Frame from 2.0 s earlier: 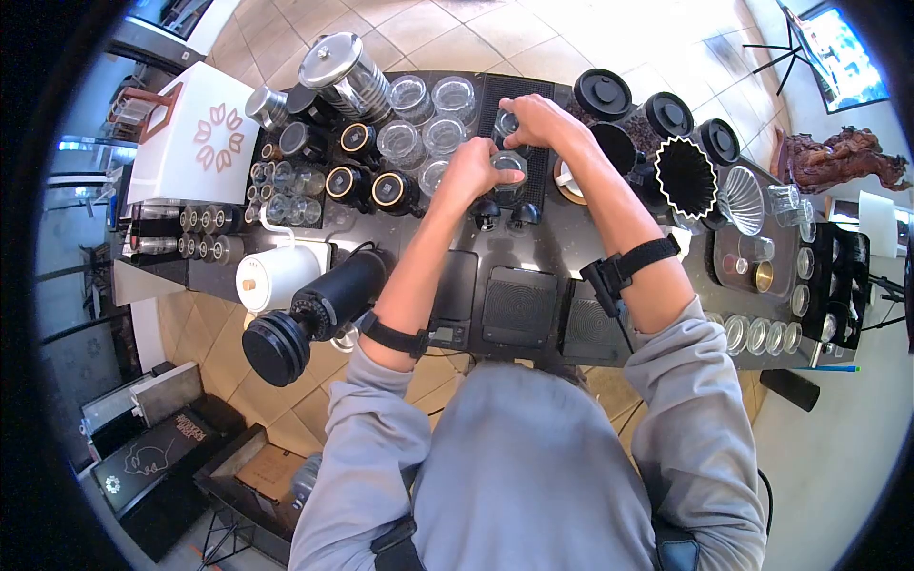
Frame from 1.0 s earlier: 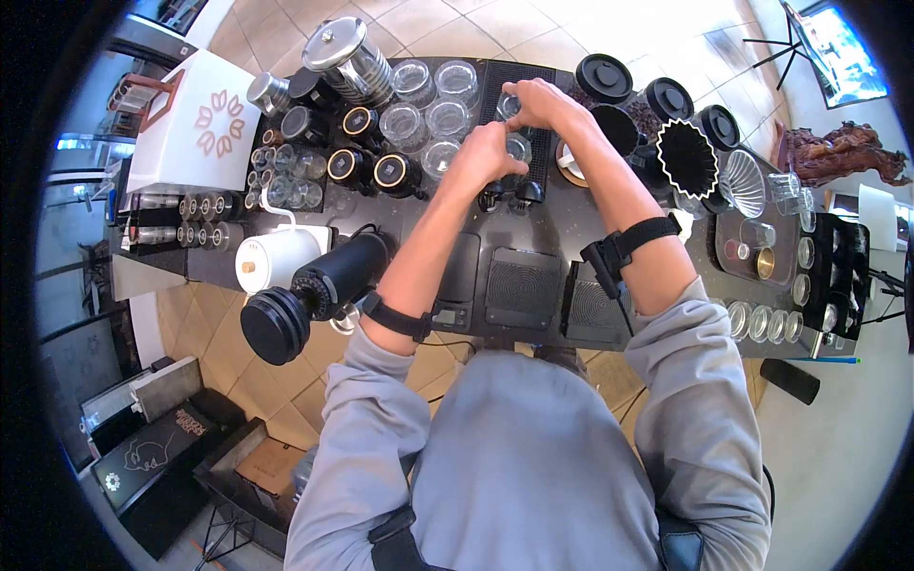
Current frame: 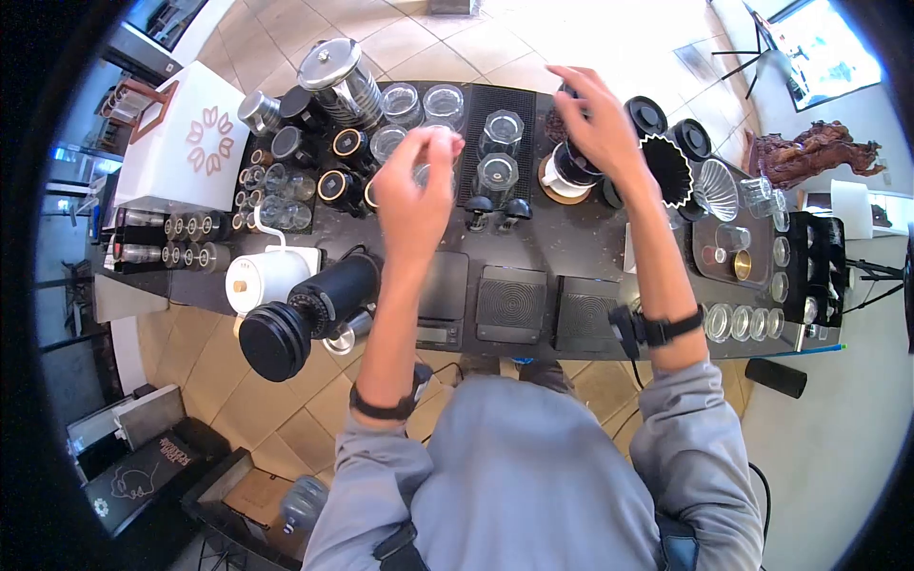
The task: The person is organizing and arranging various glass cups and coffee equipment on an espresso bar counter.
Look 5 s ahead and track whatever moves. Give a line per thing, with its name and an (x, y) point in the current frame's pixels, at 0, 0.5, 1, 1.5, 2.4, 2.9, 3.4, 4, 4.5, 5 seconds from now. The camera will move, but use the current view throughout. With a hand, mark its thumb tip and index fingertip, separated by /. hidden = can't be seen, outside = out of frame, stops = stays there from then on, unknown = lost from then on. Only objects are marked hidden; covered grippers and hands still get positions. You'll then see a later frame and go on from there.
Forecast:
tall clear faceted tumbler: (756, 196) (756, 196) (756, 196) (756, 196) (757, 193) (773, 201) (773, 310) (660, 510) outside outside
tall clear faceted tumbler: hidden (770, 204) (770, 204) (770, 204) (771, 205) (762, 201) (768, 203) (844, 275) (769, 300) (558, 81)
left hand: (441, 136)/(454, 141) (504, 400)/(519, 391) (754, 405)/(749, 401) (781, 283)/(780, 269) (771, 202)/(771, 181) (787, 214)/(783, 188) (799, 340)/(779, 304) outside/(642, 545) outside outside
right hand: (559, 93)/(555, 70) (729, 342)/(721, 333) (771, 403)/(768, 397) (798, 327)/(796, 320) (775, 212)/(778, 188) (767, 206)/(770, 185) (775, 210)/(778, 188) (852, 300)/(862, 271) (775, 325)/(793, 261) (556, 91)/(579, 44)

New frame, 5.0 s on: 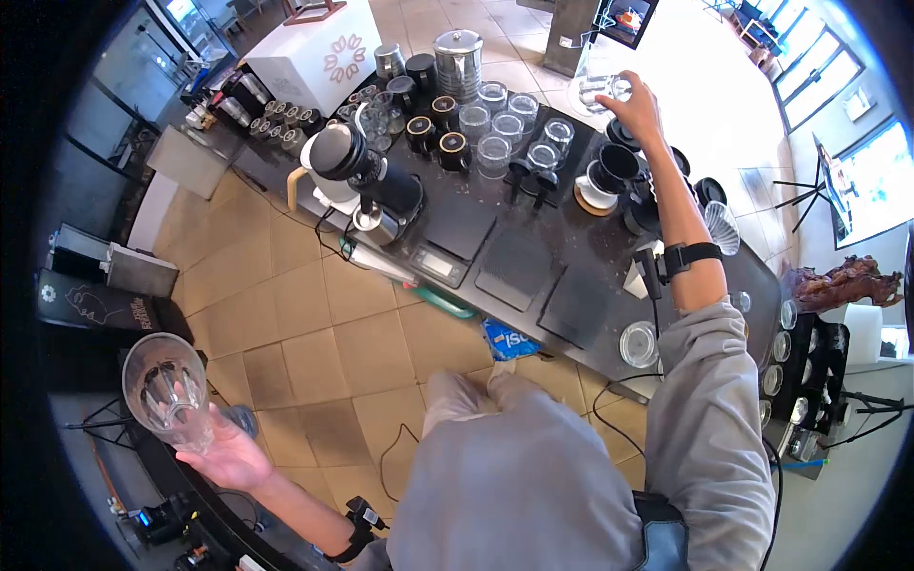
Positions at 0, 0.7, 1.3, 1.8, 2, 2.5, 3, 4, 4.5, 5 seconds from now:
tall clear faceted tumbler: (169, 390) hidden hidden (226, 171) (232, 169) (252, 155) (255, 158) (262, 155) (269, 149) (256, 155)
tall clear faceted tumbler: (601, 91) (563, 114) (561, 118) (570, 122) (575, 121) stops
left hand: (180, 459)/(162, 408) (181, 219)/(189, 203) (203, 185)/(215, 177) (208, 173)/(220, 165) (207, 171)/(219, 164) (222, 170)/(234, 158) (224, 174)/(236, 160) (230, 166)/(236, 157) (238, 159)/(245, 149) (227, 165)/(231, 158)
right hand: (598, 96)/(622, 73) (564, 118)/(582, 101) (560, 120)/(580, 105) (569, 123)/(591, 111) (572, 127)/(587, 108) (545, 116)/(562, 111) (545, 136)/(560, 129) (532, 132)/(555, 128) (524, 158)/(548, 158) (541, 164)/(560, 162)

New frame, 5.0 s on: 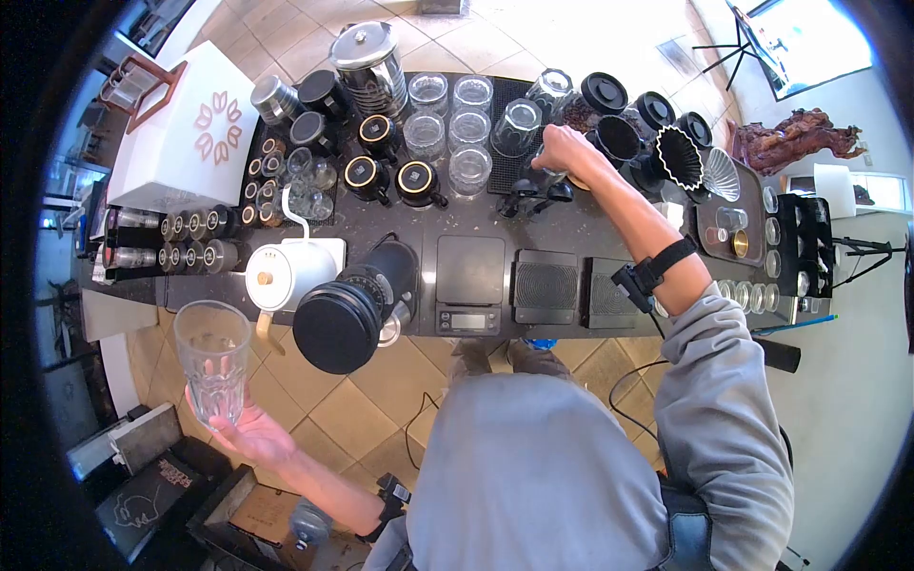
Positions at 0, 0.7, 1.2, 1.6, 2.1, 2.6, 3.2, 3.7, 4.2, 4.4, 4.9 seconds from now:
tall clear faceted tumbler: (214, 361) (165, 390) (167, 426) (230, 423) (219, 393) (158, 303) (679, 48) (568, 34) (530, 58) (527, 61) (528, 71)
tall clear faceted tumbler: (548, 91) (548, 91) (550, 99) (540, 100) (543, 107) stops
left hand: (208, 420)/(190, 383) (174, 467)/(140, 418) (211, 564)/(122, 478) (255, 530)/(172, 467) (236, 507)/(153, 449) (173, 495)/(69, 406) (678, 53)/outside (573, 42)/(539, 7) (534, 64)/(515, 28) (534, 70)/(515, 37) (535, 82)/(530, 48)
right hand: (535, 168)/(553, 156) (540, 171)/(556, 159) (554, 93)/(549, 72) (551, 103)/(536, 70) (552, 110)/(537, 79) (551, 115)/(539, 84) (562, 101)/(563, 100) (560, 107)/(564, 96) (558, 115)/(555, 88) stops

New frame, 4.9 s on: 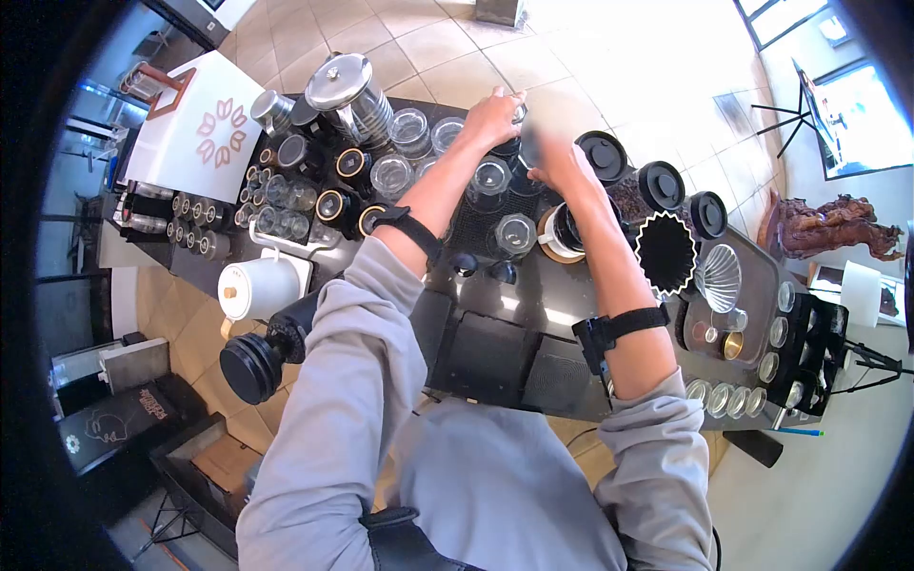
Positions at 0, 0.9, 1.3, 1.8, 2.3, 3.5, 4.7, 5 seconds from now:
left hand: (522, 133)/(525, 92) (523, 113)/(518, 89) (523, 133)/(519, 101) (525, 133)/(524, 101) (522, 134)/(529, 103) (490, 200)/(508, 159) (489, 178)/(498, 135) (509, 138)/(528, 103)
right hand: (533, 175)/(539, 140) (533, 175)/(541, 141) (533, 176)/(539, 136) (531, 175)/(539, 142) (530, 173)/(539, 143) (517, 180)/(520, 167) (531, 171)/(542, 158) (525, 172)/(539, 136)

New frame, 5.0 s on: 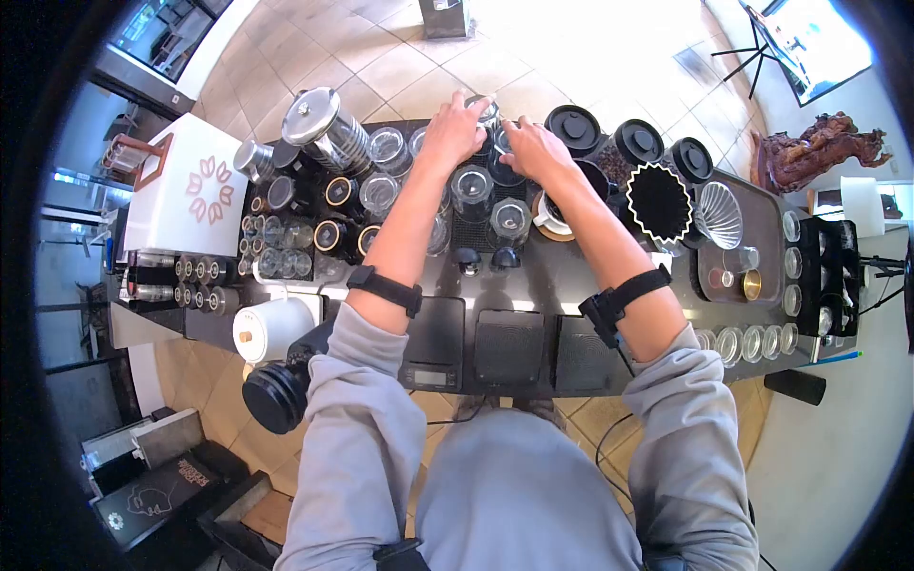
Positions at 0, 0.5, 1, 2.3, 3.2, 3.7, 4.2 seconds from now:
left hand: (481, 131)/(491, 95) (488, 130)/(485, 98) (483, 134)/(479, 101) (479, 138)/(479, 109) (441, 127)/(451, 113) (386, 402)/(397, 393) (435, 492)/(443, 481)
right hand: (504, 159)/(509, 124) (503, 160)/(513, 129) (502, 167)/(512, 141) (503, 173)/(510, 141) (511, 153)/(510, 133) (595, 414)/(594, 413) (593, 463)/(593, 455)

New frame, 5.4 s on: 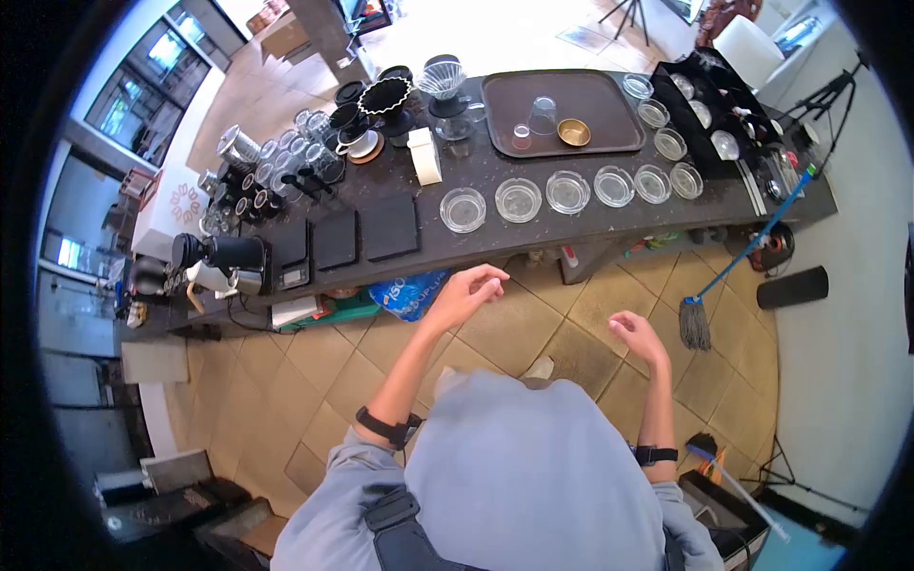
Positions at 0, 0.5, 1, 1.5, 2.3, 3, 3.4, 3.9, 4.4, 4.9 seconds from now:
tiny clear shot glass: (521, 137) (521, 137) (521, 137) (520, 122) (364, 182) (348, 182) (346, 178) (346, 177) stops
small clear glass cup: (541, 116) (541, 116) (541, 116) (538, 114) (528, 89) (368, 163) (380, 167) (383, 169) (385, 163) (395, 160)
left hand: (499, 282)/(506, 280) (503, 179)/(503, 168) (524, 138)/(520, 129) (528, 131)/(518, 120) (370, 177)/(352, 177) (356, 186)/(345, 179) (354, 182)/(346, 175) (354, 183)/(347, 174) (362, 172)/(352, 152) (398, 165)/(391, 144)
right hand: (610, 324)/(609, 324) (596, 221)/(594, 223) (544, 106)/(527, 83) (539, 126)/(529, 109) (533, 85)/(531, 73) (371, 175)/(358, 158) (380, 176)/(371, 159) (381, 180)/(372, 161) (523, 116)/(533, 122) (557, 150)/(574, 112)

